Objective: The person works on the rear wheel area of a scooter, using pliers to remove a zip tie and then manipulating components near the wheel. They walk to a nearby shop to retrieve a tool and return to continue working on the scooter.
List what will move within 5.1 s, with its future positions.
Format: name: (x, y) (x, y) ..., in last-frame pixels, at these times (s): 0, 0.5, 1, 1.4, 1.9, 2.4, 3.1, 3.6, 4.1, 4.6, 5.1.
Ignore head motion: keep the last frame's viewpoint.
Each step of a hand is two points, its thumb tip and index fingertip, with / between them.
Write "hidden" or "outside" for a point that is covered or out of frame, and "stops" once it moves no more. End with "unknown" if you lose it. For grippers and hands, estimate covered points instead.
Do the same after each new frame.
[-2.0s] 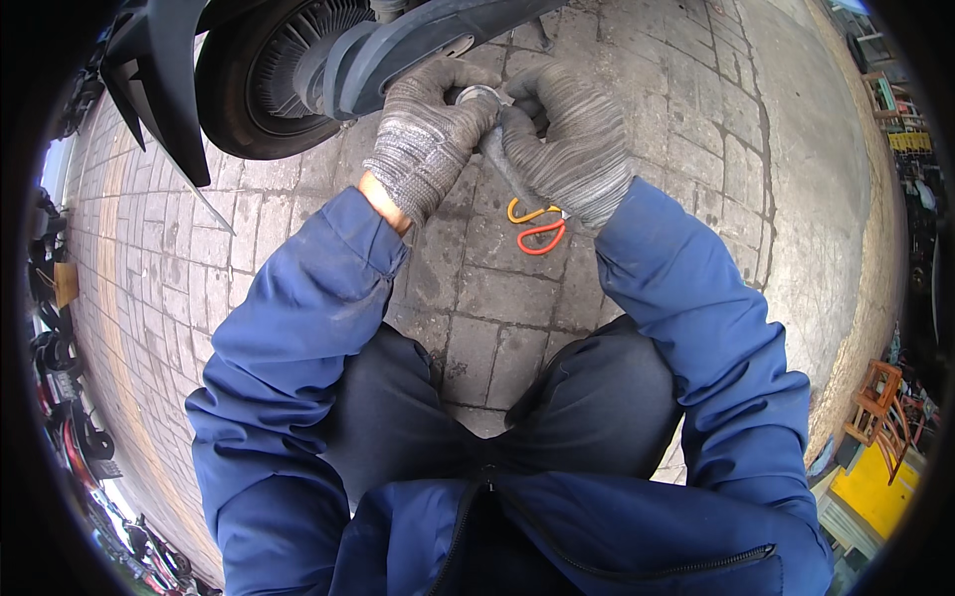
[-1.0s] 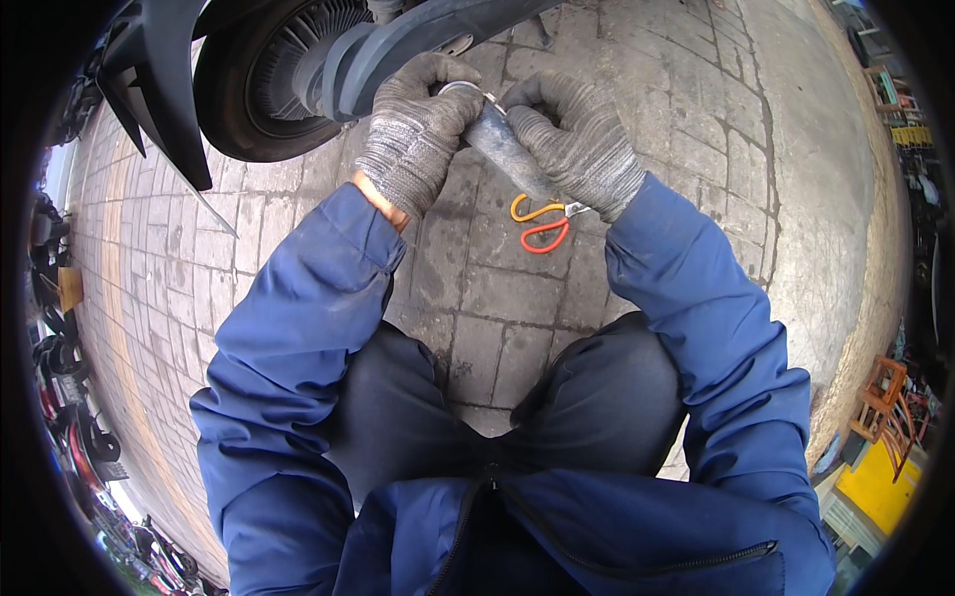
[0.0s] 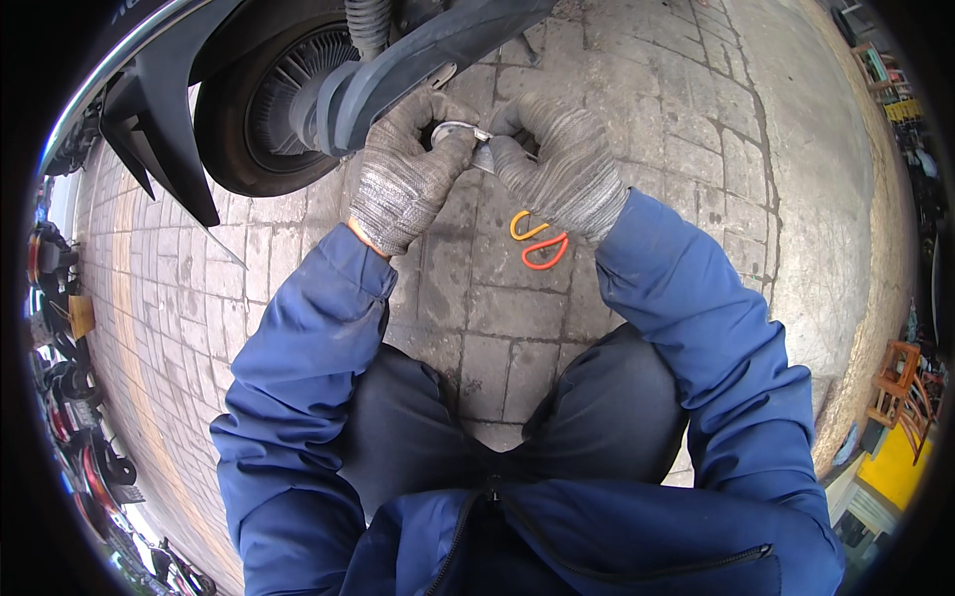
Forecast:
oblong gray cover plate: (480, 152) (481, 145) (479, 147) (488, 165) (492, 173) (494, 182) (494, 179) (485, 166) (488, 161) (484, 159) (473, 154)
left hand: (471, 135)/(473, 127) (478, 143)/(474, 133) (478, 149)/(474, 137) (474, 142)/(475, 139) (467, 139)/(472, 141) (473, 153)/(476, 150) (471, 142)/(477, 148) (472, 128)/(471, 143) (467, 128)/(466, 132) (477, 147)/(471, 144) (483, 152)/(482, 140)
right hand: (498, 150)/(506, 134) (506, 143)/(509, 133) (514, 143)/(506, 129) (511, 151)/(505, 138) (509, 151)/(501, 142) (503, 155)/(496, 150) (505, 155)/(499, 150) (502, 146)/(506, 142) (509, 143)/(504, 135) (513, 164)/(508, 138) (515, 158)/(509, 140)

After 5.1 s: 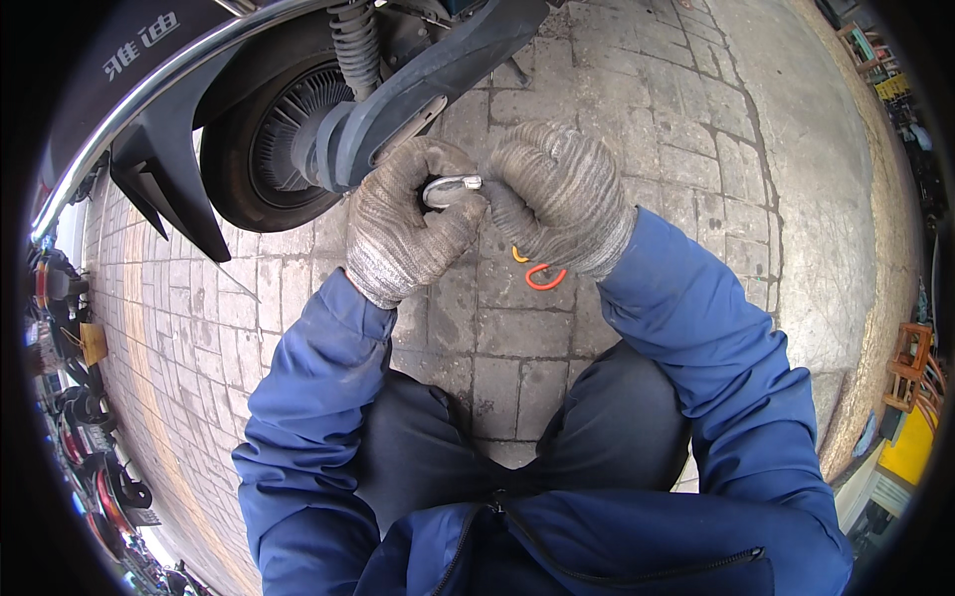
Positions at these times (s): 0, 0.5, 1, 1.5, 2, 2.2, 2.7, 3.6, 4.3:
oblong gray cover plate: (463, 191) (461, 191) (466, 189) (463, 191) (472, 186) (476, 190) (473, 209) (481, 206) (493, 212)
left hand: (472, 188)/(469, 176) (476, 199)/(463, 185) (474, 196)/(465, 186) (469, 192)/(457, 186) (455, 180)/(455, 180) (452, 173)/(453, 172) (463, 182)/(469, 184) (471, 223)/(474, 176) (472, 188)/(479, 184)
right hand: (503, 191)/(494, 175) (506, 191)/(500, 172) (503, 197)/(502, 176) (501, 209)/(493, 171) (507, 197)/(499, 166) (511, 179)/(506, 157) (498, 185)/(502, 173) (493, 194)/(502, 182) (502, 189)/(495, 183)

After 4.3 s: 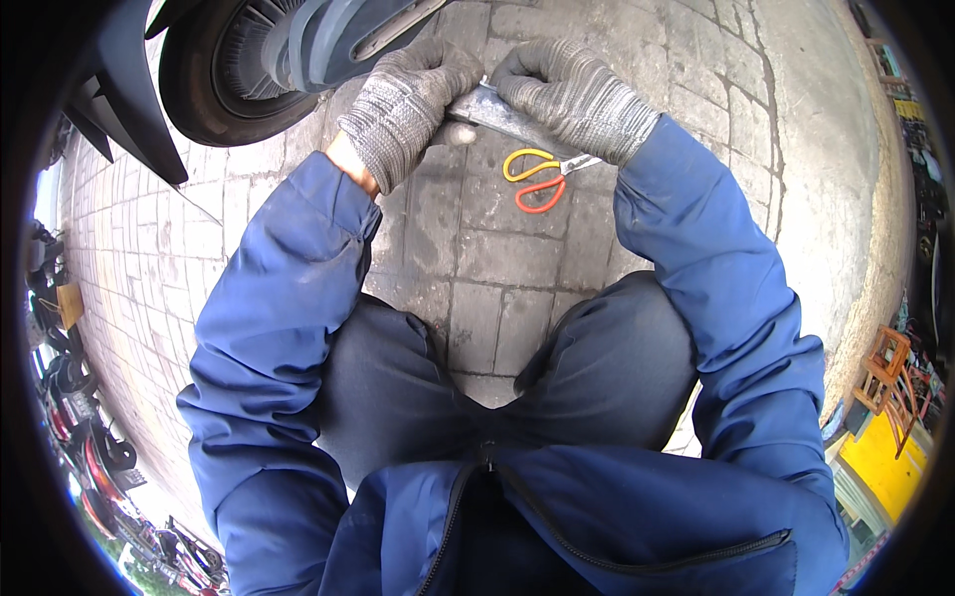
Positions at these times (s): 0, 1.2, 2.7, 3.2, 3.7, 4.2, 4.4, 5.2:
scissors with yellow and orange handles: (545, 176) (545, 176) (548, 167) (544, 170) (604, 130) (462, 154) (429, 410) hidden
oblong gray cover plate: (495, 112) (511, 109) (544, 39) (544, 39) (544, 39) (544, 39) (544, 39) hidden
left hand: (473, 81)/(480, 80) (405, 37)/(416, 36) (331, 31)/(297, 10) (346, 32)/(311, 10) (352, 42)/(301, 26) (463, 215)/(461, 195) (449, 366)/(445, 319) unknown
right hand: (509, 86)/(499, 82) (528, 94)/(522, 92) (553, 184)/(547, 165) (555, 178)/(551, 157) (621, 159)/(617, 145) (528, 201)/(497, 160) (512, 319)/(474, 246) outside

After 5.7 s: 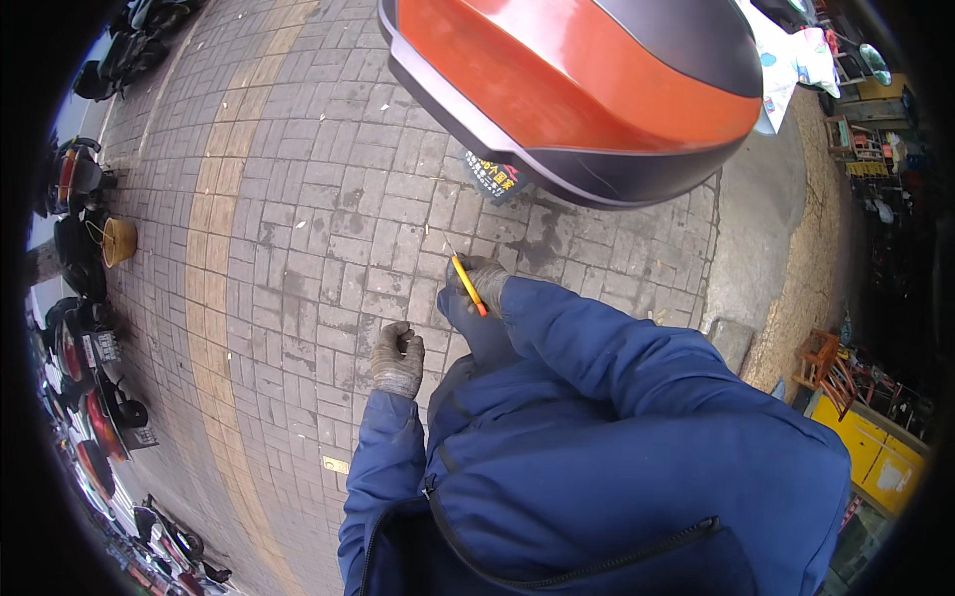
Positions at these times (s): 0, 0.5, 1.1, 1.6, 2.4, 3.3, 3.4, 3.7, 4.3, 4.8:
scissors with yellow and orange handles: (467, 282) (491, 212) (419, 227) (396, 115) (433, 29) (492, 62) stops
left hand: (414, 341)/(406, 328) (363, 185)/(360, 177) (374, 43)/(377, 40) (437, 7)/(444, 7) (503, 45)/(514, 48) (528, 96)/(538, 114) stops
right hand: (450, 276)/(450, 273) (488, 207)/(489, 202) (419, 217)/(433, 225) (398, 112)/(410, 117) (436, 26)/(436, 39) (491, 60)/(499, 65) (491, 61)/(499, 65) (487, 65)/(500, 67) (484, 68)/(498, 66) (478, 67)/(493, 67)

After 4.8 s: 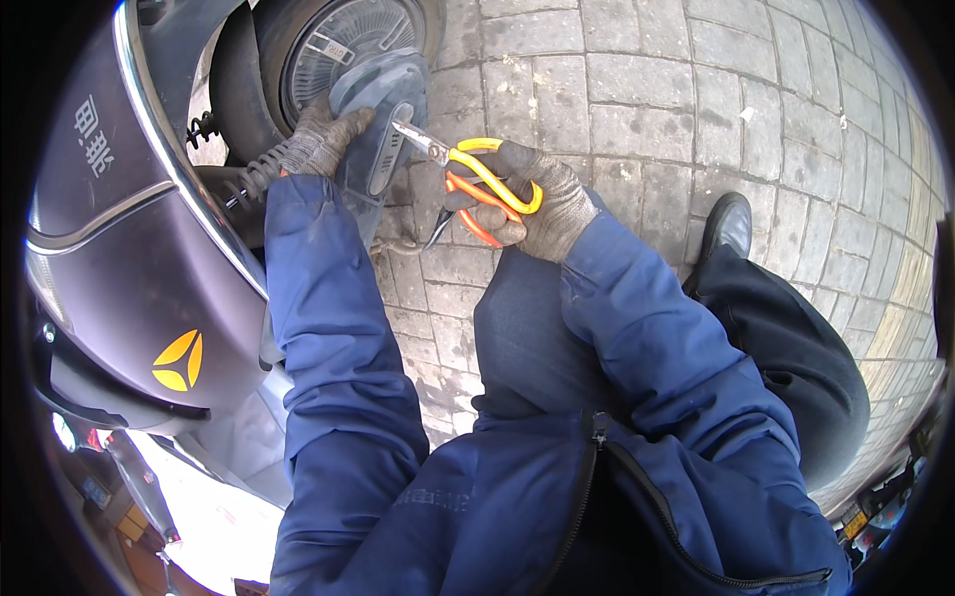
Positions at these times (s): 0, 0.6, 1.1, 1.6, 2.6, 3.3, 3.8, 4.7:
scissors with yellow and orange handles: (477, 179) (484, 171) (491, 156) (489, 140) (509, 122) (525, 129) (486, 139) (473, 136)
left hand: (372, 113)/(358, 90) (371, 114)/(354, 91) (371, 111)/(351, 91) (371, 110)/(356, 91) (474, 148)/(483, 125) (489, 148)/(490, 142) (347, 147)/(309, 137) (372, 108)/(350, 87)
right hand: (508, 139)/(468, 162) (524, 122)/(464, 158) (529, 103)/(474, 142) (479, 171)/(472, 160) (560, 135)/(486, 101) (487, 138)/(496, 145) (441, 149)/(439, 152) (408, 144)/(412, 156)

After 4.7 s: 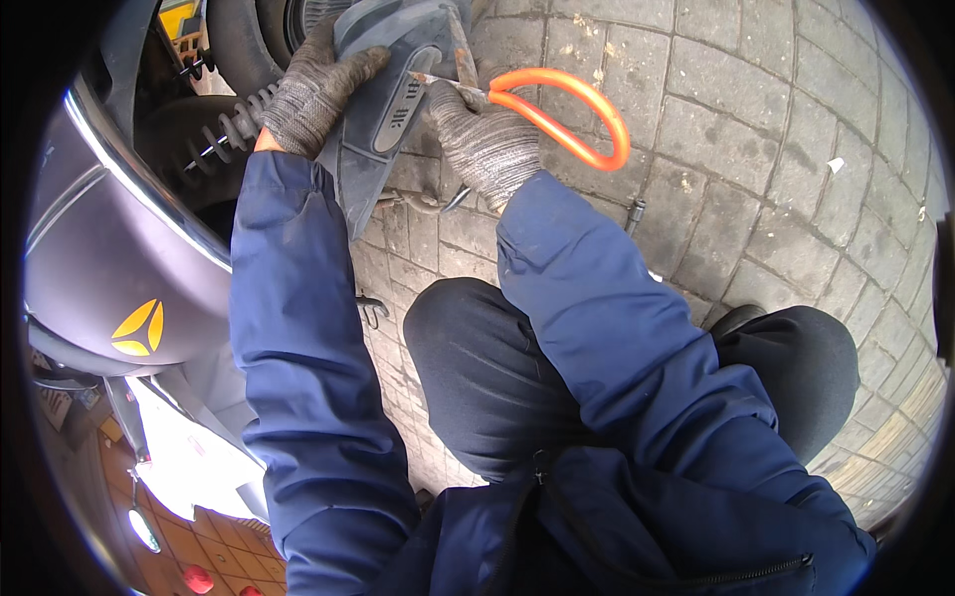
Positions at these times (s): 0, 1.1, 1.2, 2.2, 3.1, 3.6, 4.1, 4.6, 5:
scissors with yellow and orange handles: (515, 101) (506, 106) (515, 96) (486, 91) (502, 110) (495, 104) (510, 65) (508, 110) (493, 55)
left hand: (387, 49)/(370, 21) (390, 54)/(367, 20) (391, 54)/(367, 20) (393, 61)/(369, 21) (393, 60)/outside (395, 58)/outside (391, 61)/outside (402, 49)/outside (390, 60)/outside
right hand: (429, 98)/(435, 112) (420, 92)/(414, 97) (426, 86)/(419, 94) (434, 88)/(442, 79) (442, 51)/(453, 42) (403, 35)/(406, 41) (442, 66)/(440, 63) (425, 45)/(435, 49) (435, 69)/(435, 73)

